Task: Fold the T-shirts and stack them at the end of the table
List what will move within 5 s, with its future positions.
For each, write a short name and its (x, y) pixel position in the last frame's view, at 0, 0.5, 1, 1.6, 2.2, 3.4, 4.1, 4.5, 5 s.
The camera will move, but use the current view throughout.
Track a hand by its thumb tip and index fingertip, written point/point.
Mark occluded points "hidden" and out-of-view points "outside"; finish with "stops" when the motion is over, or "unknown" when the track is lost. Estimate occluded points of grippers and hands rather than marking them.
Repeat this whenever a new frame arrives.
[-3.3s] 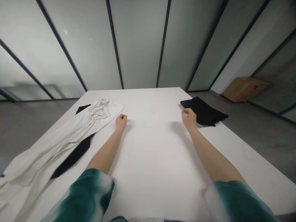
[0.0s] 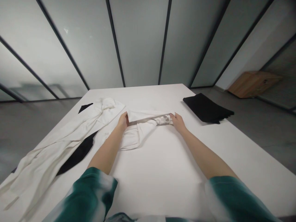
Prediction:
white T-shirt: (141, 128) (145, 127) (141, 141) (141, 138) (147, 128) (155, 123) (155, 123) (154, 120) (153, 120)
left hand: (130, 111)/(133, 112) (129, 111)/(128, 115) (152, 128)/(156, 120) (145, 118)/(148, 119) (139, 110)/(137, 113) (121, 121)/(121, 121) (127, 98)/(124, 93) (143, 127)/(141, 120) (135, 130)/(133, 121)
right hand: (170, 114)/(170, 118) (183, 108)/(175, 111) (155, 126)/(154, 125) (154, 129)/(151, 121) (171, 107)/(168, 111) (191, 109)/(188, 108) (166, 93)/(166, 89) (164, 120)/(165, 117) (162, 129)/(164, 123)

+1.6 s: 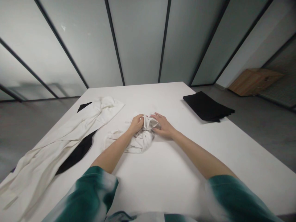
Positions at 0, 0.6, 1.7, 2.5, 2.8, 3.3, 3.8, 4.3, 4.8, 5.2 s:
white T-shirt: (140, 137) (146, 127) (154, 121) (155, 121) (154, 118) (153, 119) (151, 124) (152, 132) stops
left hand: (144, 117)/(148, 118) (138, 109)/(136, 112) (120, 120)/(120, 120) (126, 97)/(123, 91) (142, 126)/(141, 119) (135, 129)/(132, 120) (137, 125)/(136, 118) (135, 122)/(132, 122) (139, 125)/(135, 117) (139, 126)/(134, 118)
right hand: (154, 128)/(151, 120) (171, 106)/(168, 110) (190, 108)/(188, 107) (165, 91)/(166, 87) (164, 119)/(164, 116) (162, 128)/(164, 122) (160, 121)/(162, 114) (164, 124)/(165, 120) (166, 122)/(166, 118) (180, 110)/(186, 110)

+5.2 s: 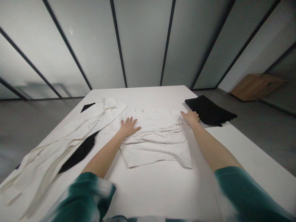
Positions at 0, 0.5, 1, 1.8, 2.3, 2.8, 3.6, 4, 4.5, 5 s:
left hand: (140, 127)/(136, 120) (139, 125)/(136, 116) (138, 124)/(137, 120) (139, 124)/(136, 118) (145, 123)/(140, 119) (146, 121)/(140, 114) (146, 128)/(142, 120) (145, 129)/(142, 121) unknown
right hand: (181, 113)/(187, 113) (187, 106)/(188, 104) (174, 106)/(173, 105) (172, 114)/(176, 111) (160, 131)/(163, 124) (162, 128)/(164, 120) (162, 120)/(165, 113) (162, 122)/(164, 116) (163, 124)/(164, 119) (163, 124)/(164, 119)

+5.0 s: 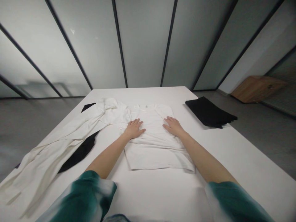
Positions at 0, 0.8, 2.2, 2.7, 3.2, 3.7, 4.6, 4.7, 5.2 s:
white T-shirt: (154, 135) (152, 135) (152, 135) (152, 135) (153, 134) (153, 130) (150, 121) (150, 121) (150, 125)
left hand: (145, 130)/(142, 122) (114, 116)/(113, 117) (137, 116)/(136, 114) (137, 118)/(133, 113) (143, 125)/(136, 122) (142, 117)/(139, 112) unknown
right hand: (163, 125)/(164, 119) (163, 125)/(164, 120) (163, 125)/(163, 120) (163, 125)/(163, 118) (162, 125)/(164, 119) (162, 114)/(162, 110) (158, 116)/(161, 110) (159, 116)/(161, 110) (164, 125)/(166, 119)

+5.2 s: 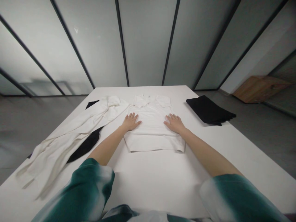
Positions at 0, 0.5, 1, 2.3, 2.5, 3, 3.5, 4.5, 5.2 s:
white T-shirt: (152, 122) (151, 122) (153, 123) (154, 123) (152, 116) (152, 115) (152, 124) (152, 131) (152, 128)
left hand: (140, 122)/(136, 115) (129, 126)/(124, 120) (132, 130)/(130, 124) (125, 130)/(128, 125) (125, 121)/(125, 119) (133, 129)/(132, 123) (131, 132)/(129, 133) (134, 125)/(133, 122) (128, 112)/(127, 112)
right hand: (165, 122)/(167, 116) (177, 128)/(178, 124) (179, 127)/(179, 123) (185, 126)/(183, 122) (184, 119)/(182, 116) (174, 130)/(174, 123) (177, 135)/(174, 133) (169, 126)/(168, 125) (183, 110)/(184, 115)

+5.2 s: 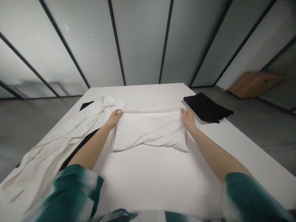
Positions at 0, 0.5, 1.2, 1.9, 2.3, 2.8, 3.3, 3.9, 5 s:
white T-shirt: (150, 128) (149, 122) (148, 123) (150, 109) (150, 110) (150, 111) (150, 112) (150, 118) (148, 127)
left hand: (125, 113)/(124, 113) (124, 104)/(125, 103) (121, 132)/(120, 126) (126, 116)/(123, 117) (123, 116)/(122, 117) (122, 118)/(121, 117) (126, 123)/(127, 117) (139, 127)/(138, 120) (132, 121)/(127, 120)
right hand: (181, 108)/(182, 113) (173, 102)/(173, 106) (177, 134)/(175, 128) (174, 116)/(176, 115) (179, 113)/(178, 114) (177, 118)/(177, 113) (174, 121)/(172, 117) (168, 121)/(167, 117) (169, 121)/(171, 121)

